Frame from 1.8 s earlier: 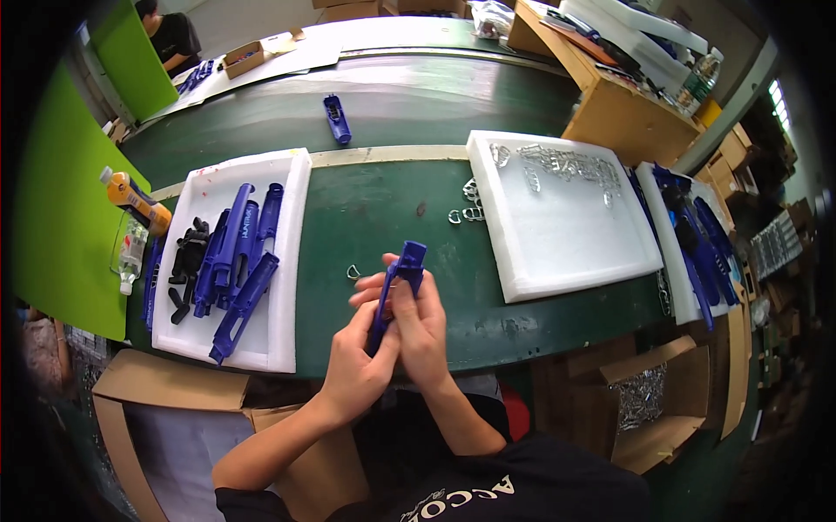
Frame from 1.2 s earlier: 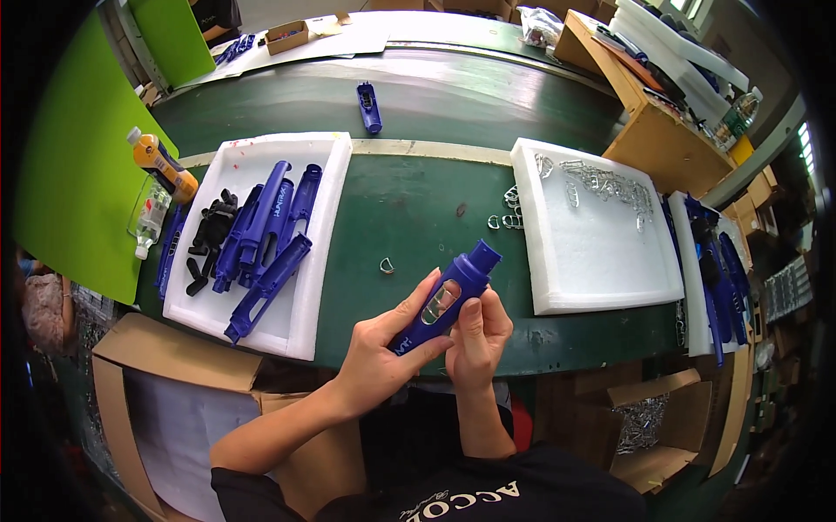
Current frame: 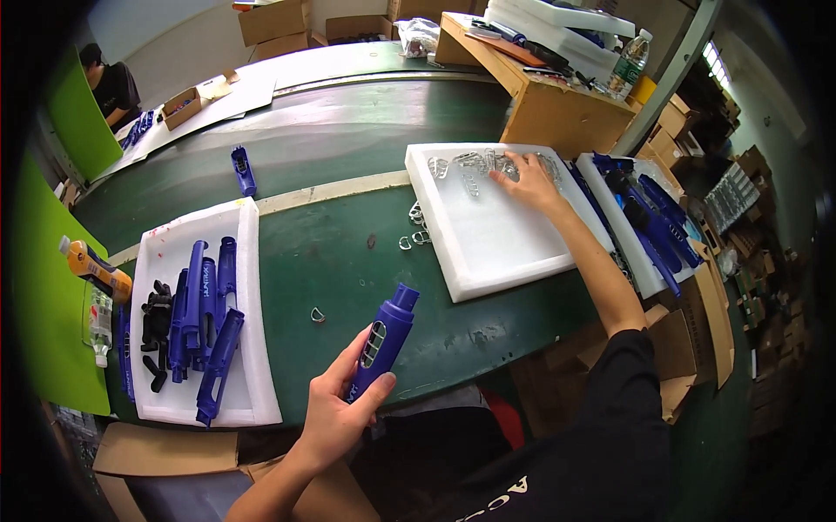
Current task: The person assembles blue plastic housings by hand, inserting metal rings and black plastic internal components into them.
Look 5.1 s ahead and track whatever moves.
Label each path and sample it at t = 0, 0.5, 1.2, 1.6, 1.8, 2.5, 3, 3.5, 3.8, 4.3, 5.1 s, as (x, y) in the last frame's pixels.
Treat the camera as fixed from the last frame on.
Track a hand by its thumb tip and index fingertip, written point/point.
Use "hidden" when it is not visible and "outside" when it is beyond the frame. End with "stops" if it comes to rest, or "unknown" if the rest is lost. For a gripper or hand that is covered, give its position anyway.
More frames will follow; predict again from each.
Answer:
blue plastic housing: (381, 345) (384, 341) (391, 344) (385, 344) (390, 343) (362, 344) (361, 348) (362, 346) (355, 336) (357, 311) (329, 324)
pile of metal rings: (503, 168) (493, 200) (496, 205) (489, 197) (489, 208) (485, 207) (492, 210) (482, 216) (470, 221) stops
oval metal ring: (374, 345) (376, 341) (385, 343) (380, 343) (385, 341) (361, 327) (359, 329) (359, 328) (349, 314) (355, 301) (321, 309)
left hand: (392, 379)/(370, 328) (390, 377)/(371, 325) (400, 381)/(381, 327) (395, 380)/(376, 327) (397, 380)/(378, 326) (335, 339)/(374, 334) (331, 341)/(372, 337) (333, 340)/(369, 336) (337, 331)/(369, 329) (353, 325)/(377, 334) (337, 335)/(333, 313)
right hand: (490, 179)/(508, 158) (501, 169)/(512, 162) (470, 165)/(472, 154) (442, 214)/(447, 209) (449, 227)/(467, 233) (479, 245)/(482, 229) (514, 217)/(510, 190) unknown

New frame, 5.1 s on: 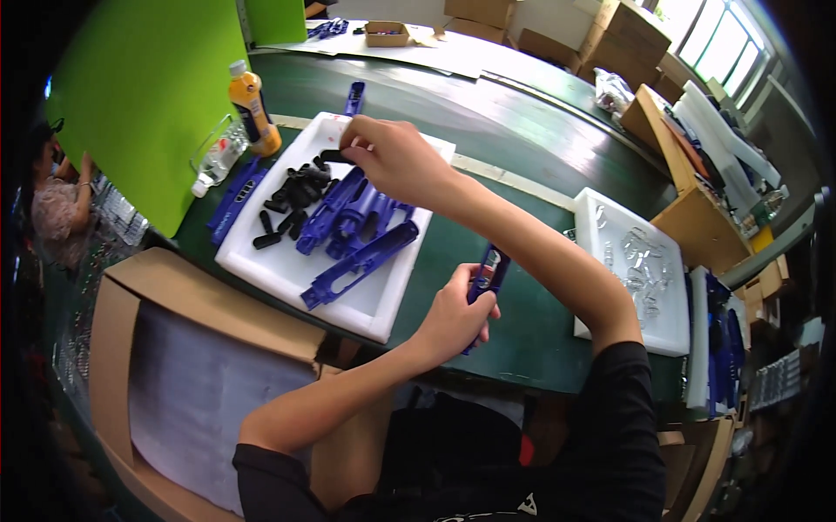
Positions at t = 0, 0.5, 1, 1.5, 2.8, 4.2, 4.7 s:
blue plastic housing: (485, 287) (519, 295) (528, 291) (526, 289) (542, 296) (549, 147) (581, 153)
oval metal ring: (486, 271) hidden hidden hidden (505, 303) hidden hidden
black plastic insert: (336, 157) (523, 295) (516, 293) (509, 295) (505, 303) hidden hidden
left hand: (489, 299)/(490, 281) (515, 317)/(515, 298) (508, 301)/(510, 301) (506, 306)/(512, 268) (488, 271)/(501, 293) (513, 317)/(514, 330) (517, 361)/(513, 361)
right hand: (352, 154)/(350, 148) (537, 280)/(534, 260) (533, 281)/(531, 253) (523, 283)/(521, 250) (524, 355)/(499, 330) (551, 167)/(562, 155) (385, 266)/(385, 240)

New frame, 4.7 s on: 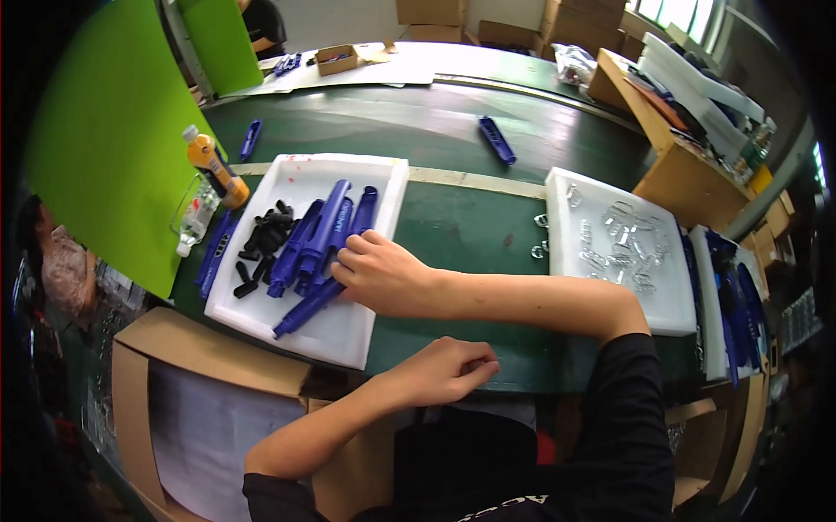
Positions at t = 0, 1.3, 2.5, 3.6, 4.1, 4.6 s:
blue plastic housing: (317, 300) (462, 318) (474, 311) (487, 317) (496, 321) (495, 324)
oval metal ring: hidden (593, 262) (505, 302) (483, 312) hidden hidden
left hand: (495, 370)/(494, 369) (438, 299)/(468, 309) (477, 331)/(480, 311) (477, 332)/(486, 327) (478, 339)/(484, 341) (479, 338)/(482, 351)
right hand: (349, 297)/(343, 272) (595, 257)/(599, 251) (522, 304)/(521, 286) (493, 311)/(481, 306) (501, 316)/(483, 304) (498, 317)/(480, 309)

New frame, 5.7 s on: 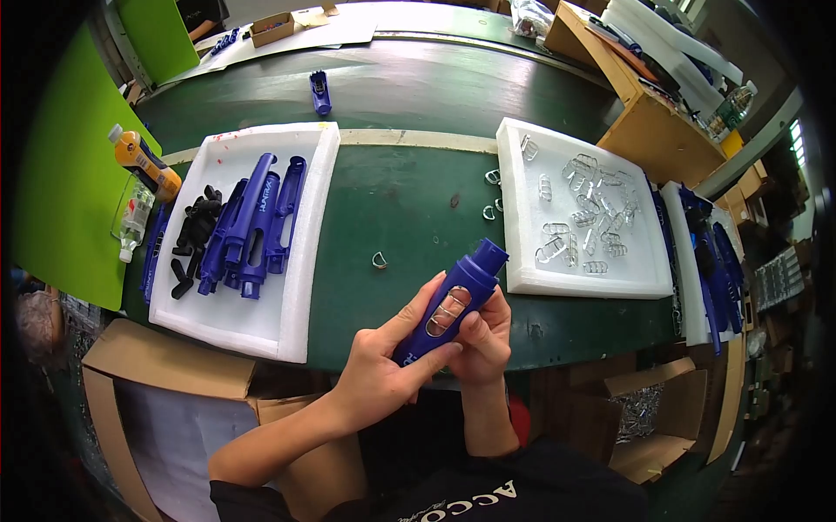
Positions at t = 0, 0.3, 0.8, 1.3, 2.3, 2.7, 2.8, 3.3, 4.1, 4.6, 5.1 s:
blue plastic housing: (448, 308) (436, 290) (370, 272) (377, 264) (364, 286) (376, 300) (390, 299) (402, 290) (398, 289) (362, 273) (382, 273)
oval metal ring: (448, 311) (438, 294) hidden hidden (380, 244) (396, 260) (409, 254) hidden hidden hidden hidden
black plastic insert: hidden hidden hidden hidden (155, 267) (396, 252) (407, 280) (411, 273) (412, 277) (386, 255) (402, 247)
left hand: (453, 352)/(440, 274) (448, 336)/(431, 268) (395, 267)/(400, 259) (409, 279)/(407, 259) (386, 277)/(383, 250) (392, 298)/(402, 256) (403, 300)/(411, 261) (414, 296)/(418, 267) (412, 296)/(417, 263) (390, 278)/(385, 249) (410, 285)/(407, 251)
right hand: (473, 318)/(463, 296) (464, 299)/(452, 278) (389, 347)/(373, 332) (206, 259)/(204, 251) (170, 277)/(164, 253) (392, 268)/(419, 243) (403, 270)/(429, 251) (420, 259)/(437, 265) (425, 268)/(426, 228) (425, 268)/(428, 228) (418, 334)/(430, 280)

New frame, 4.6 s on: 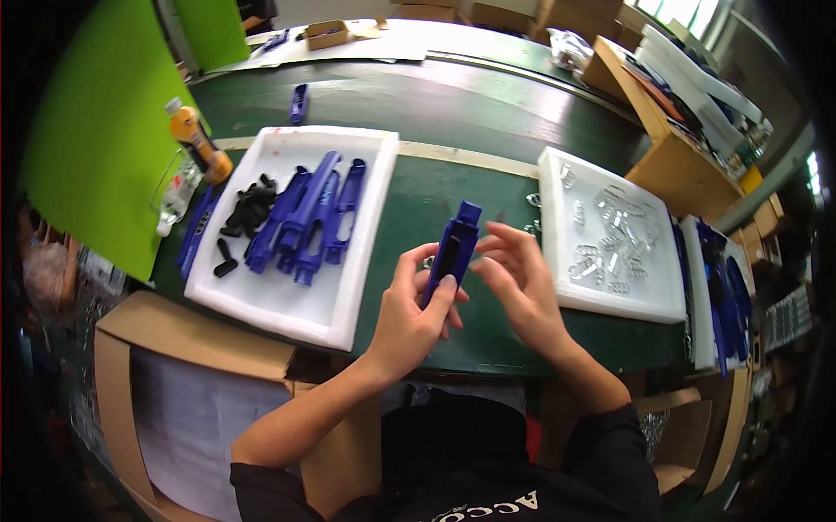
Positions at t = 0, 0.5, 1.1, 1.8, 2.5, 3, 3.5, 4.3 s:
blue plastic housing: (448, 264) (458, 267) (509, 114) (503, 110) stops
blue plastic housing: (344, 210) (344, 210) (344, 210) (344, 210) (347, 213) (550, 257) (504, 337) (476, 299)
oval metal ring: hidden hidden hidden hidden hidden hidden (584, 269) (503, 309)
black plastic insert: (448, 257) (465, 251) hidden hidden hidden hidden hidden hidden
left hand: (451, 277)/(446, 252) (471, 285)/(467, 256) (471, 307)/(477, 312) (482, 317)/(480, 317) (481, 318)/(481, 318) (472, 308)/(464, 281) (493, 330)/(496, 303) (488, 329)/(480, 282)
right hand: (483, 272)/(488, 237) (467, 333)/(486, 284) (496, 129)/(515, 125) (364, 223)/(361, 209) (345, 208)/(339, 202) (521, 253)/(539, 190) (590, 269)/(589, 251) (504, 321)/(508, 287)

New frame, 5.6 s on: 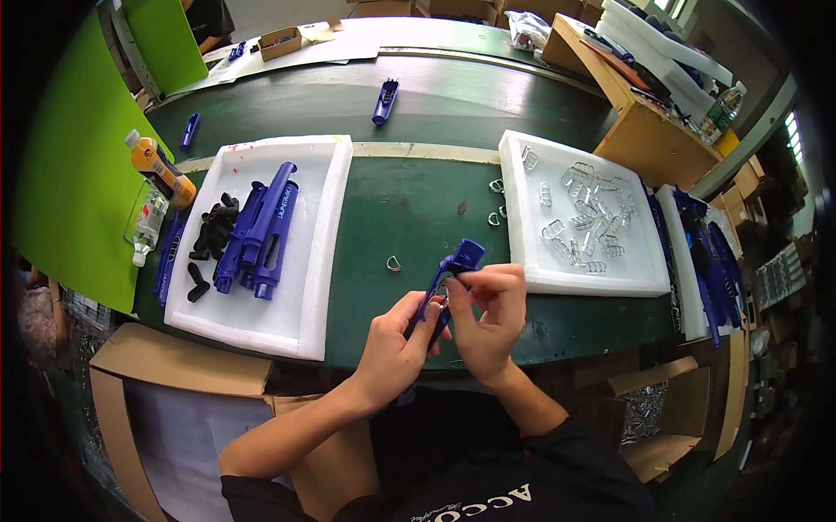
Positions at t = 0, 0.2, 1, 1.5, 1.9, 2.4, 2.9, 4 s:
blue plastic housing: (441, 292) (445, 293) (451, 304) (462, 280) (478, 272) (409, 236) (412, 249) (419, 264)
oval metal ring: (443, 290) (446, 288) (457, 281) (463, 277) (480, 266) hidden hidden hidden
black plastic insert: hidden hidden (196, 293) (196, 293) (196, 293) (196, 293) (193, 280) (422, 262)
left hand: (439, 308)/(445, 311) (436, 309)/(442, 307) (439, 321)/(444, 315) (465, 319)/(447, 256) (481, 322)/(458, 246) (428, 258)/(412, 236) (404, 254)/(409, 247) (424, 284)/(425, 264)
right hand: (442, 285)/(459, 276) (457, 281)/(450, 268) (457, 294)/(438, 291) (499, 283)/(490, 259) (518, 273)/(497, 248) (457, 255)/(454, 232) (207, 292)/(199, 286) (426, 260)/(435, 244)

